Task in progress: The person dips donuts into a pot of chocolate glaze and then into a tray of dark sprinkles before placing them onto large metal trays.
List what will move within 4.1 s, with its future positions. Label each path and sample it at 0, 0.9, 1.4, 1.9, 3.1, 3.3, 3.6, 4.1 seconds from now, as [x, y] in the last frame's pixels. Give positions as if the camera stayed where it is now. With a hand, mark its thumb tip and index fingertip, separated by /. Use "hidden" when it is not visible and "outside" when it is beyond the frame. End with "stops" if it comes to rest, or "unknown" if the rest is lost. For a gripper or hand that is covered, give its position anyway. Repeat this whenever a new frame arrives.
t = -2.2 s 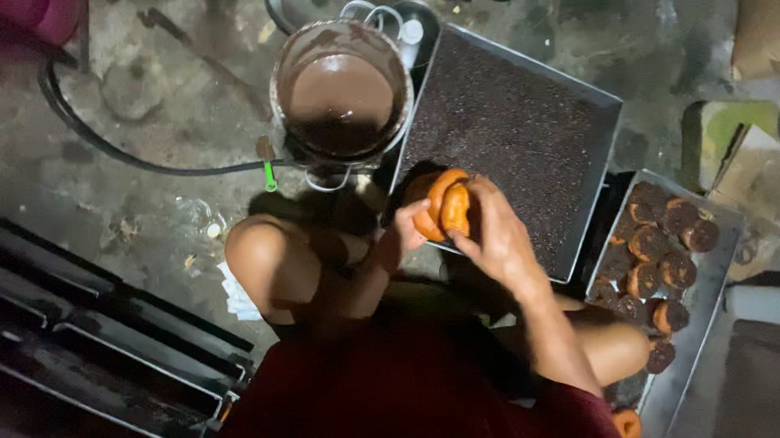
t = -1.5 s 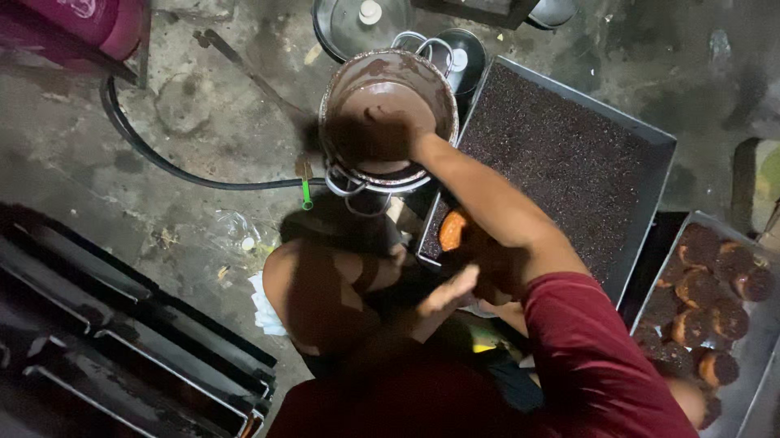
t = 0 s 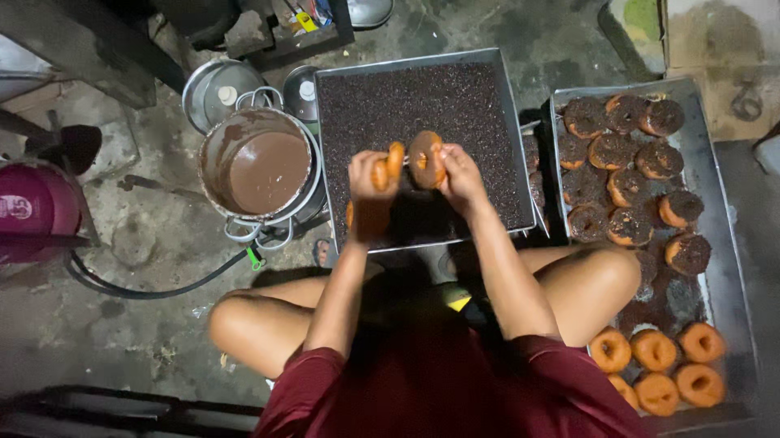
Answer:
ring donut: [388, 167] [397, 159] [422, 185] [408, 177] stops
ring donut: hidden [348, 215] [330, 220] [305, 227] [369, 219] [372, 219] [372, 217] [347, 159]
ring donut: hidden [372, 215] [372, 215] [350, 231] [233, 181] [241, 183] [253, 175] [347, 125]
left hand: [397, 178]/[389, 159] [333, 205]/[334, 189] [306, 215]/[311, 197] [284, 230]/[296, 207] [343, 207]/[365, 193] [344, 209]/[364, 202] [348, 210]/[368, 205] [320, 151]/[332, 131]
right hand: [442, 153]/[434, 150] [393, 136]/[400, 140] [401, 192]/[403, 183] [340, 226]/[336, 194] [244, 195]/[226, 188] [251, 196]/[239, 191] [250, 161]/[238, 165] [359, 152]/[348, 112]

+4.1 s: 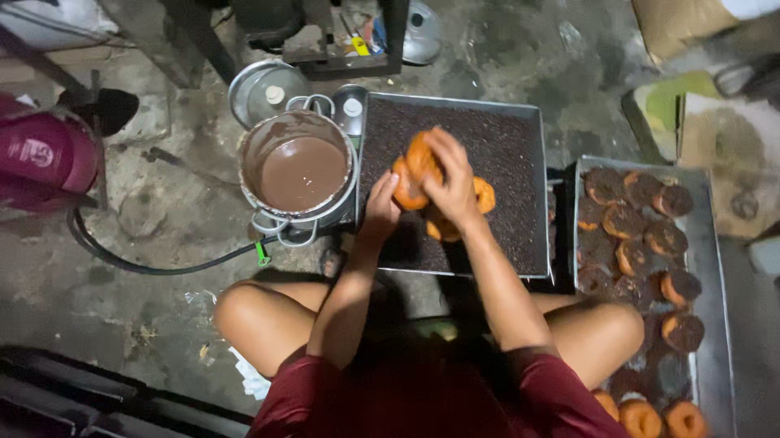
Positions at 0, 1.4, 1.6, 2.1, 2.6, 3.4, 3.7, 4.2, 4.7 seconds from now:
ring donut: [479, 196] [479, 196] [479, 196] [479, 196] [479, 196] [514, 180] [556, 184] [674, 248] [724, 357]
ring donut: [444, 225] [444, 225] [444, 225] [444, 225] [444, 225] [444, 225] [444, 225] [444, 225] [454, 206]
ring donut: [408, 185] [446, 156] [447, 145] [610, 193] [616, 240] [665, 351] [677, 356] [704, 365] [704, 365]
ring donut: [425, 156] [560, 141] [715, 207] [693, 392] [672, 361] stops
left hand: [387, 173]/[401, 157] [437, 166]/[433, 154] [434, 148]/[430, 143] [564, 175]/[573, 175] [577, 218]/[590, 222] [496, 198]/[504, 176] [531, 194]/[525, 183] [593, 221]/[592, 221] [464, 225]/[464, 207]
right hand: [425, 181]/[426, 144] [550, 140]/[548, 137] [690, 220]/[683, 213] [676, 395]/[668, 384] [642, 343]/[636, 343] [674, 371]/[674, 367] [689, 353]/[692, 350] [669, 274]/[650, 254] [730, 368]/[731, 370]

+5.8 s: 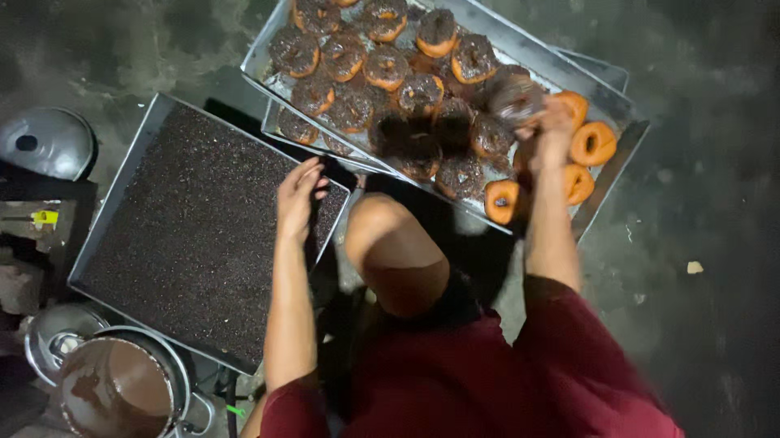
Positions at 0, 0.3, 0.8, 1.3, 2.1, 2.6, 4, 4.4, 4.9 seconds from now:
ring donut: [517, 101] [533, 124] stops
ring donut: [569, 109] [569, 109] [586, 132] [523, 126] [187, 383] hidden [184, 302] [183, 294] [218, 310]
ring donut: [592, 144] [592, 144] [579, 125] [566, 107] [139, 364] [155, 413] [202, 278] [217, 270] [236, 219]
left hand: [317, 173]/[319, 160] [297, 206]/[300, 195] [283, 230]/[283, 219] [213, 244]/[199, 234] [236, 317]/[240, 292] [264, 296]/[274, 278] [207, 307]/[207, 270] [196, 294]/[194, 271] [254, 307]/[213, 293]
right hand: [538, 114]/[542, 106] [550, 126]/[551, 119] [583, 121]/[600, 126] [566, 104]/[580, 85] [193, 340]/[142, 323] [167, 403]/[153, 406] [216, 284]/[199, 266] [240, 271]/[235, 261] [242, 231]/[240, 226]

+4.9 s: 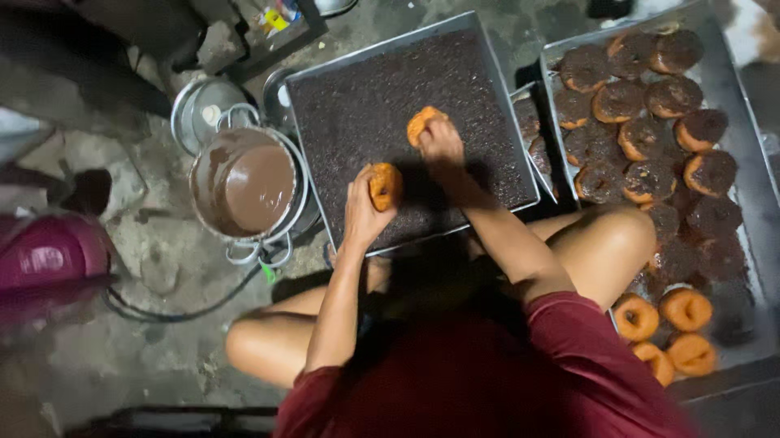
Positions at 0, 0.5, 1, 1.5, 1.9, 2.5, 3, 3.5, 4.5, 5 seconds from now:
ring donut: [384, 186] [385, 140] [409, 107] [583, 104] [669, 149] [762, 310] stops
ring donut: [427, 127] [623, 76] [763, 271] [746, 266] stops
ring donut: [686, 309] [686, 309] [686, 309] [686, 309] [686, 309] [686, 309] [707, 285] [484, 268] [358, 252] [358, 250]
ring donut: [691, 354] [691, 354] [691, 354] [691, 354] [691, 354] [687, 304] [735, 288] [541, 236] [246, 229] [262, 235]
left hand: [392, 206]/[374, 171] [390, 158]/[389, 151] [400, 123]/[403, 113] [556, 116]/[569, 106] [564, 123]/[565, 104] [535, 144]/[537, 131] [491, 177]/[497, 166] [441, 263]/[461, 226] [365, 231]/[386, 218] [359, 235]/[385, 223]
right hand: [420, 140]/[422, 135] [650, 90]/[657, 77] [773, 283]/[777, 279] [671, 150]/[651, 136] [706, 181]/[698, 170] [714, 300]/[727, 303] [747, 280]/[753, 288] [576, 240]/[584, 214] [258, 230]/[239, 225] [242, 236]/[241, 226]

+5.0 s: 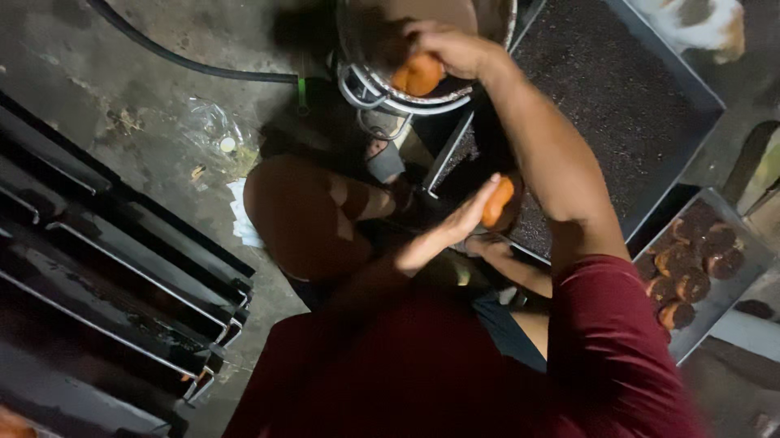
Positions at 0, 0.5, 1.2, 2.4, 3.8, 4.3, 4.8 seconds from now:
ring donut: [498, 202] [584, 185] [618, 210] [630, 224] outside outside outside
ring donut: [418, 73] [598, 217] [631, 224] [768, 429] [605, 414] stops
ring donut: [534, 397] [534, 397] [534, 397] [534, 397] [534, 397] [550, 394] [583, 415]
left hand: [493, 180]/[509, 190] [510, 147]/[534, 152] [558, 160]/[571, 158] [556, 196]/[563, 188] [662, 233]/[668, 217] [641, 247]/[652, 231] [588, 222]/[602, 221]
right hand: [413, 54]/[405, 34] [558, 216]/[591, 180] [592, 214]/[620, 211] outside/[721, 435] outside [551, 404]/[546, 411] [601, 420]/[606, 427]

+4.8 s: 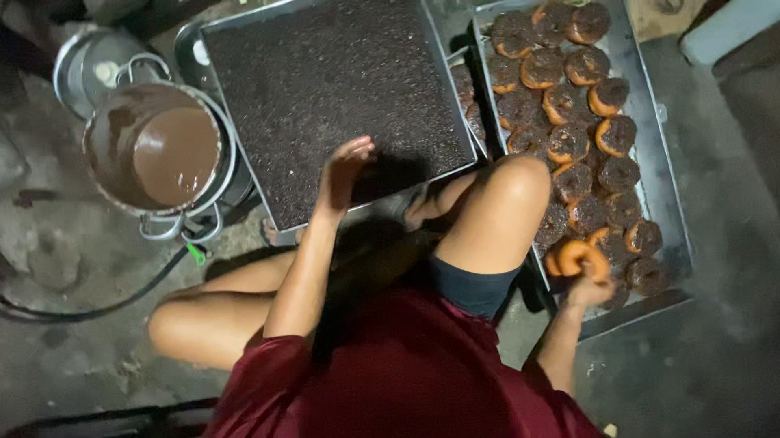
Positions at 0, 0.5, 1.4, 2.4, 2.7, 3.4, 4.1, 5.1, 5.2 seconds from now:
ring donut: [561, 259] [348, 159] hidden [347, 159] [336, 149] [300, 121] [320, 153] [463, 82] [517, 122]
ring donut: [584, 260] [397, 142] [192, 171] [355, 119] [346, 127] [350, 149] [350, 115] [557, 230] [557, 230]
left hand: [358, 150]/[367, 139] [333, 156]/[361, 132] [323, 184]/[335, 168] [319, 150]/[330, 124] [312, 140]/[321, 117] [305, 124]/[298, 107] [325, 171]/[304, 136] [441, 92]/[451, 81] [488, 143]/[482, 143]
right hand: [589, 251]/[604, 251] [383, 159]/[399, 120] [162, 189]/[154, 178] [351, 145]/[354, 113] [348, 137]/[348, 111] [336, 135]/[341, 131] [342, 117]/[343, 112] [578, 238]/[572, 240] [602, 237]/[603, 233]

